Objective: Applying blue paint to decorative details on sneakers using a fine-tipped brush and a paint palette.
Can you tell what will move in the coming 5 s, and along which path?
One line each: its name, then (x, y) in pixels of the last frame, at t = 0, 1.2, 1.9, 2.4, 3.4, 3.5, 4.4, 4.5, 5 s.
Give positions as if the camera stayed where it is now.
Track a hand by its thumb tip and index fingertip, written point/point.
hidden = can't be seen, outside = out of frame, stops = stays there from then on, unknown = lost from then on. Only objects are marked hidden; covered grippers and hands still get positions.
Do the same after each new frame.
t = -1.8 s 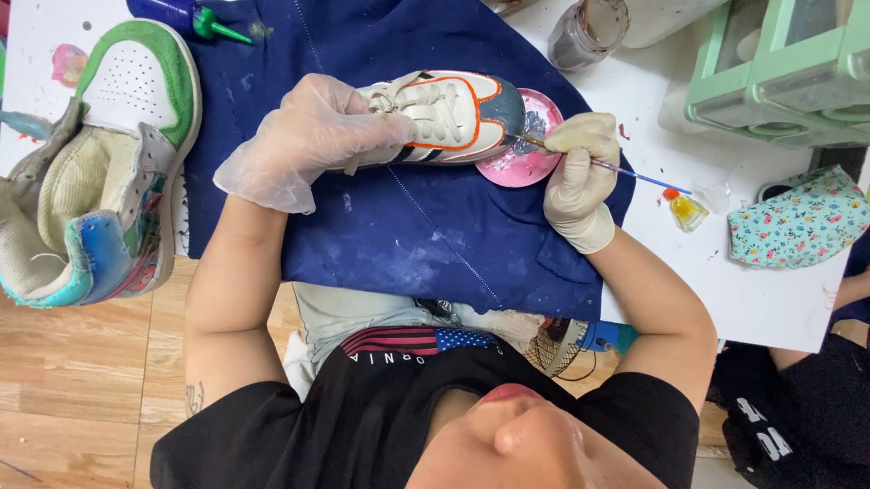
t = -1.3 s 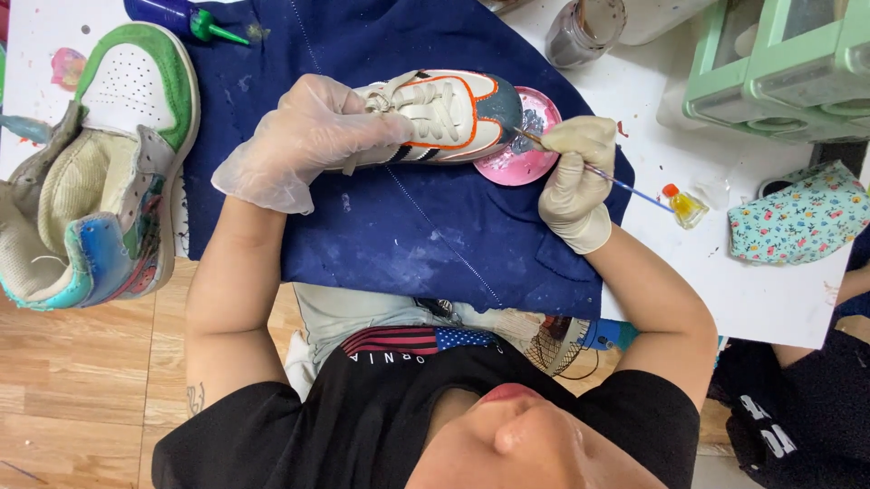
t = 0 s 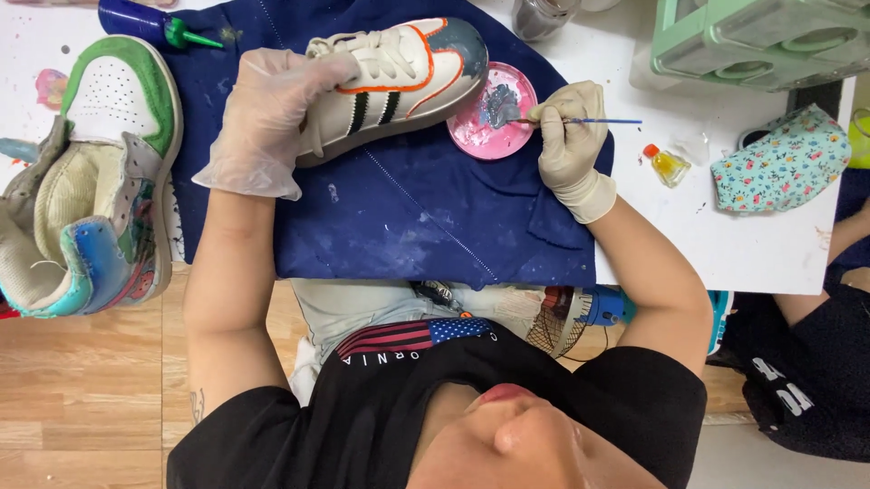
white sneaker with black stripes and orange trim: (381, 86) (393, 107) stops
thin blue paintbrush: (574, 121) (512, 179) (513, 178) (509, 180) (500, 183) (506, 179) (530, 183) (508, 181) (562, 120)
left hand: (356, 70)/(306, 101) (369, 73)/(334, 100) (367, 71)/(332, 98) (369, 73)/(341, 98) stops
right hand: (553, 102)/(537, 112) (488, 166)/(474, 157) (485, 163)/(471, 154) (484, 165)/(471, 153) (479, 168)/(467, 156) (482, 164)/(467, 150) (499, 156)/(487, 144) (494, 160)/(479, 149) (545, 105)/(532, 114)

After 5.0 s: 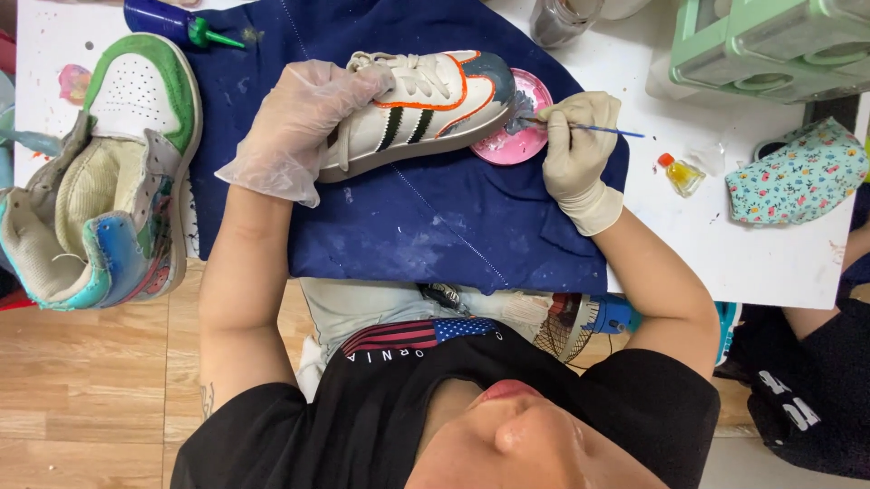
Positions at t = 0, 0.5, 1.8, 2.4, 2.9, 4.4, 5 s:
thin blue paintbrush: (578, 125) (595, 163) (534, 184) (506, 186) (523, 185) (584, 126) (565, 182)
right hand: (562, 109)/(548, 118) (577, 139)/(556, 129) (507, 167)/(496, 157) (486, 171)/(470, 160) (499, 170)/(487, 158) (565, 107)/(547, 116) (543, 166)/(525, 151)

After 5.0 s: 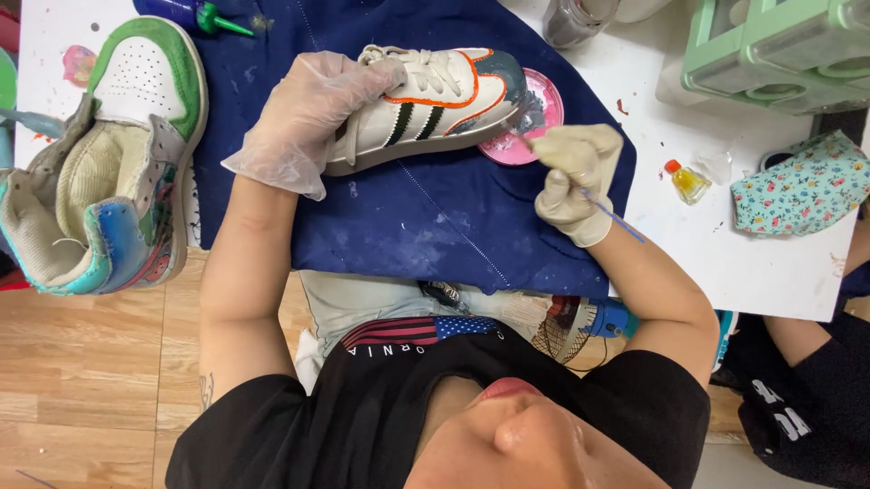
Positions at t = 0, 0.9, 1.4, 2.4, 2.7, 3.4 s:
thin blue paintbrush: (578, 185) (544, 192) (532, 196) (545, 190) (549, 186) (551, 174)
right hand: (557, 167)/(538, 151) (521, 172)/(511, 159) (510, 171)/(499, 162) (522, 161)/(509, 149) (523, 159)/(512, 145) (536, 152)/(523, 140)

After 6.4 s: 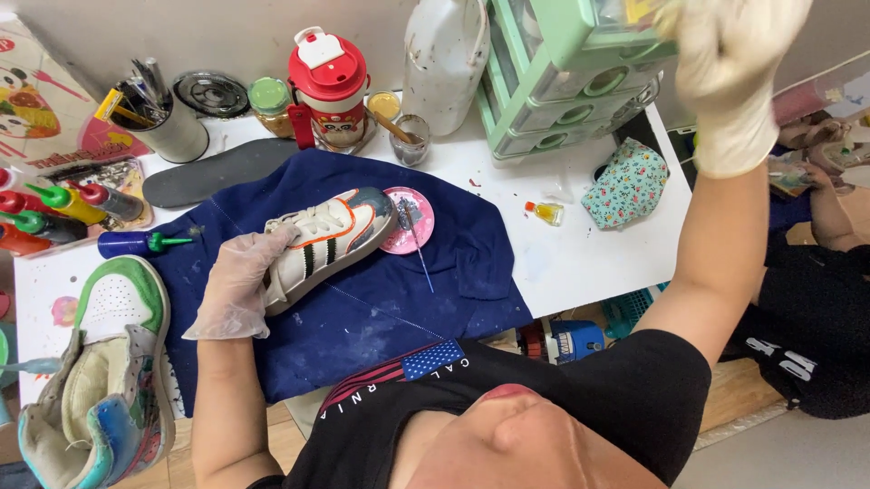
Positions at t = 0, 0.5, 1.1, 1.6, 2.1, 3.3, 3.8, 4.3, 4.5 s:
thin blue paintbrush: (417, 247) (419, 256) (440, 261) (460, 241) (458, 239) (441, 250) (437, 260) stops
left hand: (294, 229)/(286, 242) (299, 231)/(290, 242) (295, 230)/(286, 242) (299, 236)/(273, 260) (303, 237)/(284, 266) stops
right hand: (698, 30)/(649, 51) (436, 261)/(424, 258) (433, 262)/(422, 252) (461, 239)/(447, 235) (454, 233)/(448, 230) (435, 250)/(418, 248) (432, 260)/(419, 256) (431, 259)/(418, 255) (426, 254)/(414, 251)

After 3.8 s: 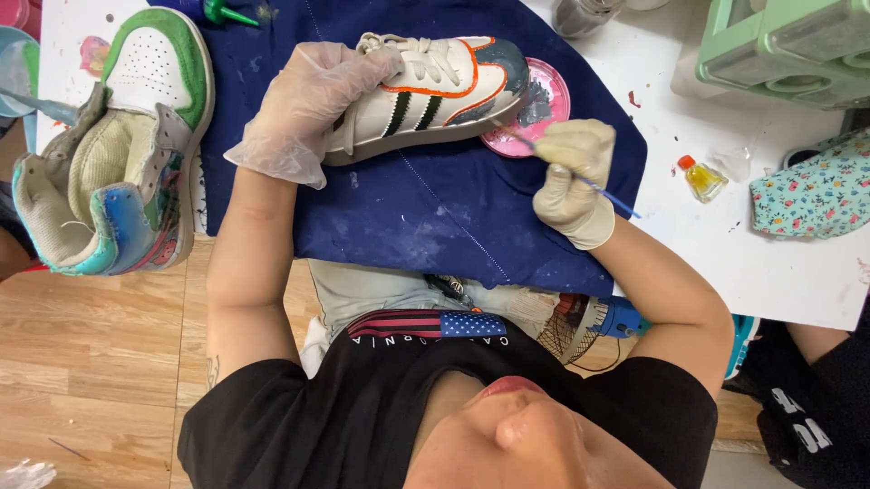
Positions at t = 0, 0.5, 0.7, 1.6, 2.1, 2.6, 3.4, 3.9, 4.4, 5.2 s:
thin blue paintbrush: (563, 167) (561, 170) (557, 162) (593, 147) (564, 178) (570, 181) (602, 137) (616, 144) (640, 120) (598, 156)
right hand: (556, 164)/(534, 151) (554, 163)/(533, 149) (551, 153)/(531, 141) (584, 138)/(558, 123) (549, 164)/(532, 147) (555, 160)/(537, 142) (593, 117)/(582, 118) (605, 122)/(593, 126) (630, 107)/(595, 102) (584, 146)/(566, 126)

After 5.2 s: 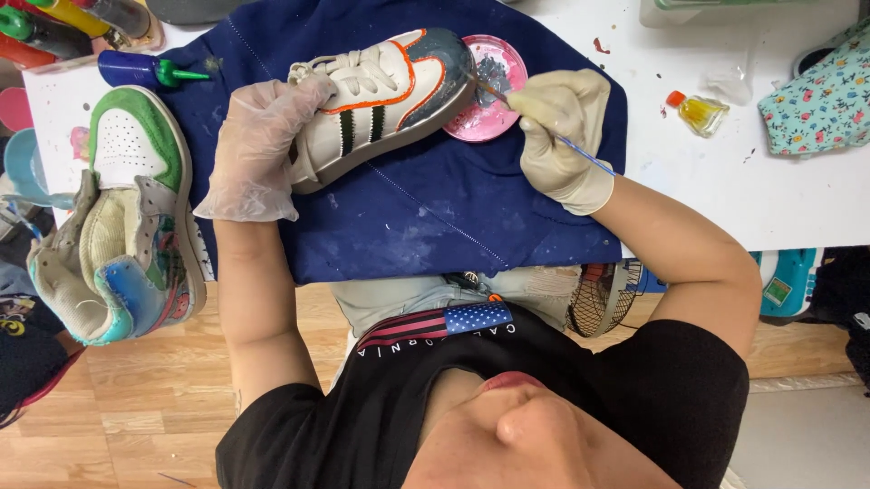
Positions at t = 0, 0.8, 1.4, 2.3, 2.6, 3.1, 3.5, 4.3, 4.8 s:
thin blue paintbrush: (544, 126) (533, 146) (530, 143) (532, 144) (525, 146) (559, 126) (552, 82) (521, 132) (517, 137)
right hand: (526, 119)/(506, 102) (520, 128)/(496, 124) (514, 136)/(496, 122) (513, 138)/(493, 120) (506, 140)/(486, 124) (542, 118)/(507, 97) (537, 73)/(533, 71) (518, 127)/(497, 109) (513, 133)/(493, 117)

